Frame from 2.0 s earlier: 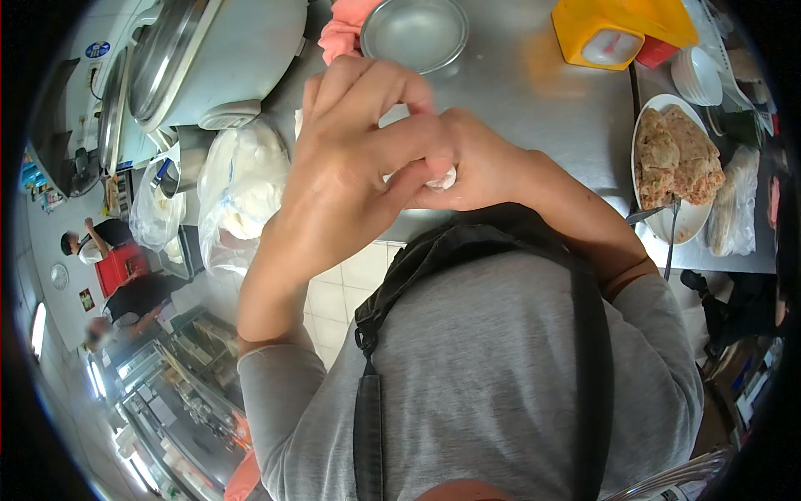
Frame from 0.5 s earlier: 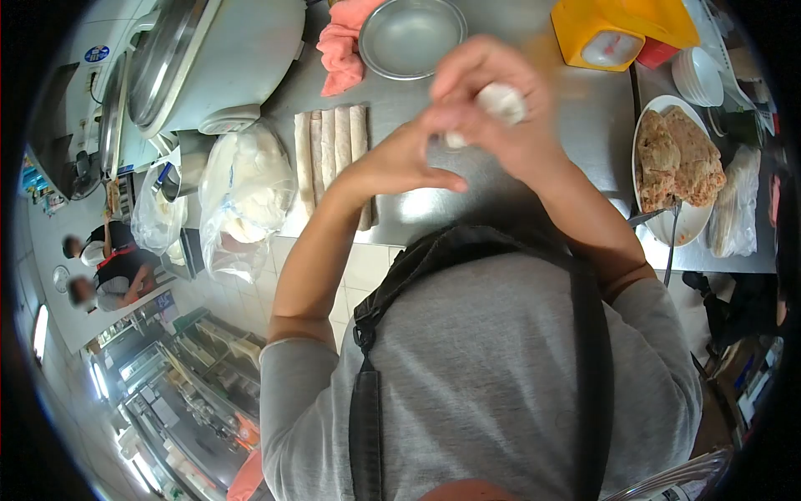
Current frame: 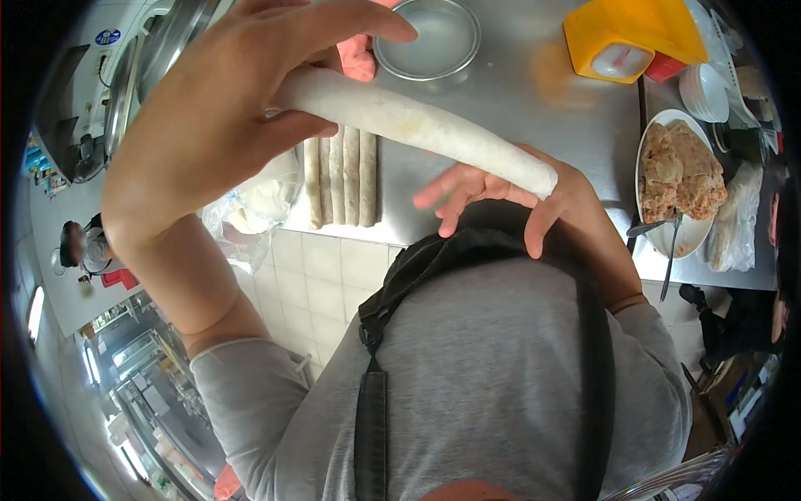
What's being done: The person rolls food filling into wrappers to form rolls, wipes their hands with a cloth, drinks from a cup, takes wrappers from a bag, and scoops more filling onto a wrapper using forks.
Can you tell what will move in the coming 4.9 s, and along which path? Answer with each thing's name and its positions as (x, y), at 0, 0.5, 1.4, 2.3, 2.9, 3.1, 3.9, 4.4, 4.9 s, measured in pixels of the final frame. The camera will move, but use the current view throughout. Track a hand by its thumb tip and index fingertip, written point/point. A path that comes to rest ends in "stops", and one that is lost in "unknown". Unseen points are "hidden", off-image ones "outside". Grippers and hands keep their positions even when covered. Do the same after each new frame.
white filled spring roll: (413, 123) (449, 153) (467, 161) (472, 153) (461, 155) (456, 139) (451, 167) (447, 180) (464, 162)
left hand: (307, 110)/(397, 32) (410, 127)/(494, 98) (451, 176)/(455, 148) (448, 166)/(449, 148) (439, 157)/(428, 136) (447, 150)/(426, 123) (424, 172)/(429, 155) (420, 182)/(433, 169) (416, 162)/(452, 148)
right hand: (552, 258)/(435, 139) (425, 208)/(434, 179) (422, 188)/(425, 157) (419, 176)/(431, 148) (408, 175)/(421, 104) (416, 175)/(427, 118) (402, 179)/(414, 156) (399, 200)/(409, 165) (416, 176)/(432, 157)

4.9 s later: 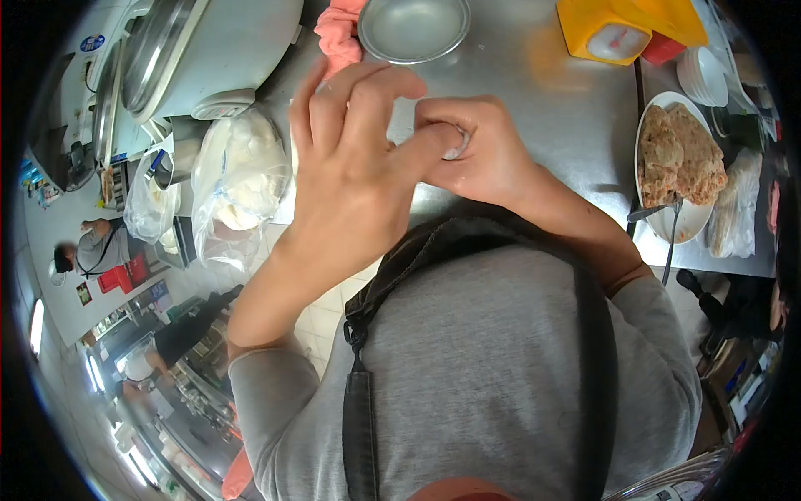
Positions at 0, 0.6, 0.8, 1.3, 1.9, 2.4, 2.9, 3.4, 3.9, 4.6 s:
white filled spring roll: (456, 145) (456, 139) (486, 109) (480, 125) (457, 159) (450, 160) (450, 159) (458, 158) (449, 160) (462, 157)
left hand: (403, 148)/(441, 131) (370, 139)/(422, 124) (440, 135)/(423, 65) (439, 146)/(423, 93) (421, 190)/(414, 135) (429, 125)/(409, 79) (418, 80)/(420, 57) (429, 173)/(447, 153) (419, 175)/(422, 155) (458, 165)/(458, 146)
right hand: (404, 163)/(421, 141) (390, 184)/(408, 128) (447, 141)/(442, 26) (631, 92)/(534, 65) (581, 77)/(508, 65) (498, 167)/(490, 142) (492, 166)/(486, 146) (480, 163)/(478, 148) (483, 160)/(481, 149) (482, 157)/(481, 147)

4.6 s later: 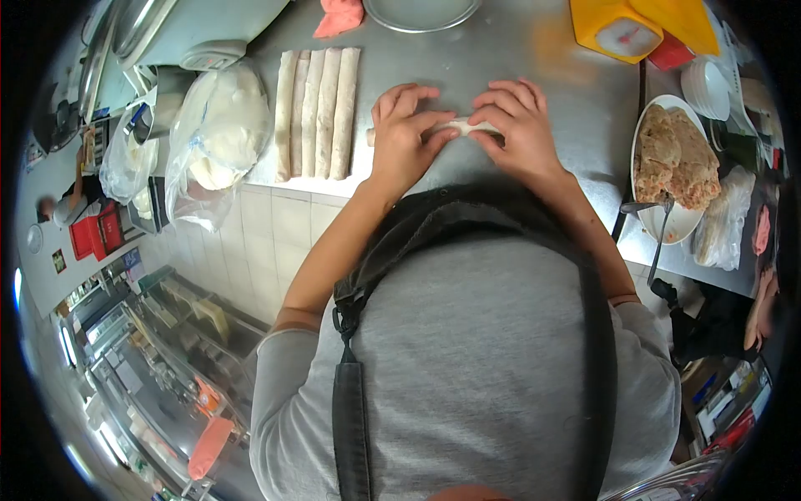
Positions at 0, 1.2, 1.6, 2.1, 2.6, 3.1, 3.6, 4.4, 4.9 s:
white filled spring roll: (456, 125) (453, 127) (459, 127) (459, 128) (453, 128) (449, 130) (441, 137) stops
left hand: (451, 133)/(453, 114) (422, 128)/(437, 120) (447, 146)/(457, 118) (446, 150)/(451, 117) (441, 152)/(443, 118) (428, 156)/(430, 127) (413, 140)/(410, 125) (384, 146)/(406, 127) (407, 158)/(411, 138)

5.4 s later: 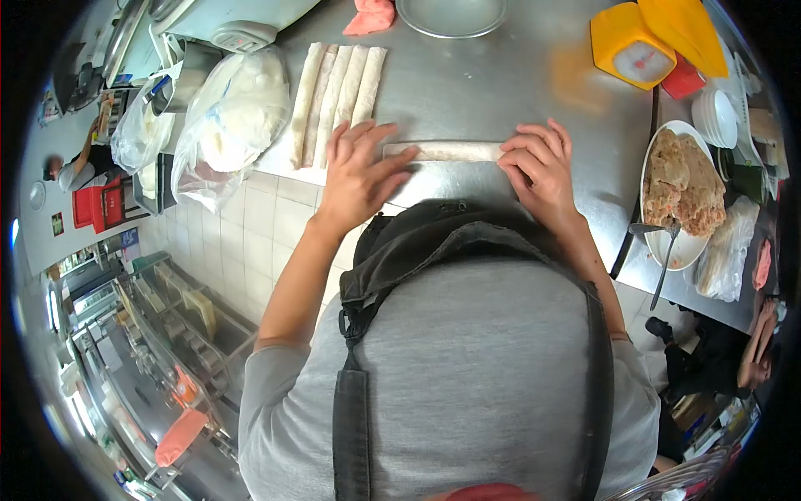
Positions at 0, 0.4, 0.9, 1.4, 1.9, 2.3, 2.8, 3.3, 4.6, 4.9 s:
white filled spring roll: (451, 152) (452, 148) (454, 150) (459, 150) (454, 147) (454, 148) (462, 148) (464, 146) (317, 102) (317, 102)
left hand: (403, 174)/(414, 150) (417, 173)/(423, 149) (415, 159)/(423, 145) (427, 155)/(432, 137) (414, 159)/(418, 151) (416, 158)/(424, 140) (435, 155)/(442, 108) (463, 156)/(484, 107) (282, 107)/(266, 74) (308, 114)/(292, 75)
right hand: (505, 161)/(505, 160) (506, 159)/(506, 160) (506, 159)/(506, 159) (505, 158)/(506, 159) (505, 151)/(508, 149) (506, 152)/(509, 147) (508, 154)/(510, 138) (518, 141)/(519, 124) (534, 133)/(532, 125) (541, 135)/(539, 127)

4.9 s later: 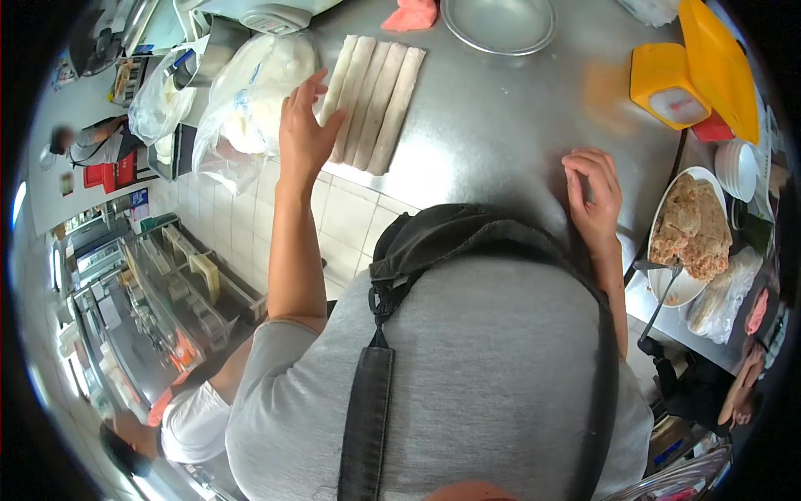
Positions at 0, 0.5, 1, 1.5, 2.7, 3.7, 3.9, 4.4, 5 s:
pink cloth: (411, 14) outside outside (430, 86) (521, 145) outside stops
green metal cup: (751, 230) (751, 230) (751, 230) (751, 230) (751, 230) (751, 230) (756, 233) (752, 227) (771, 237)
left hand: (341, 109)/(327, 68) outside (384, 10)/outside (463, 101)/(452, 87) (592, 259)/(607, 254) outside outside (262, 12)/outside (195, 113)/(155, 114)
right hand: (568, 165)/(568, 159) (571, 166)/(572, 156) (565, 169)/(568, 159) (517, 197)/(529, 130) (600, 245)/(621, 200) (768, 239)/(777, 268) (764, 231)/(777, 276) (766, 220)/(776, 267) unknown

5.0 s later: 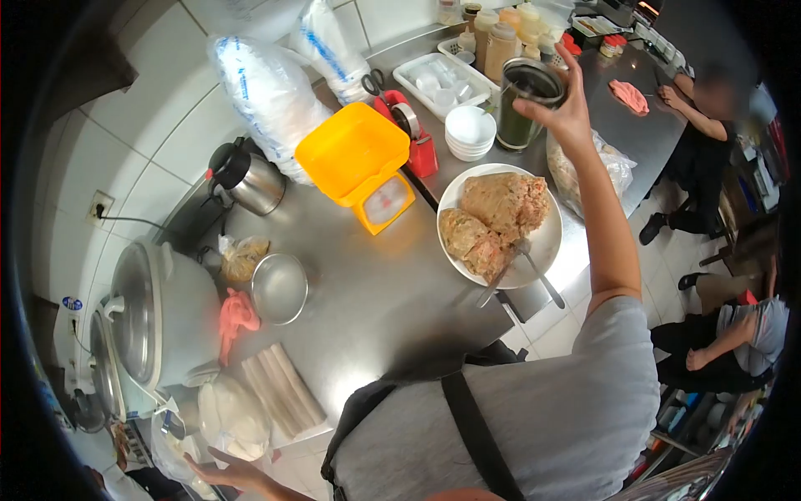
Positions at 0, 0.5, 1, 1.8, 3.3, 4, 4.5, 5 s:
green metal cup: (526, 103) (363, 335) (361, 322) (373, 321) outside outside (291, 500) (294, 397)
left hand: (203, 446)/(184, 453) (261, 496)/(264, 496) (259, 436)/(264, 436) (273, 434)/(274, 439) (267, 441)/(274, 443) (270, 439)/(276, 441) (269, 440)/(275, 440) (278, 434)/(279, 437)
right hand: (512, 103)/(555, 45) (365, 379)/(352, 279) (359, 351)/(363, 285) (365, 362)/(351, 306) unknown

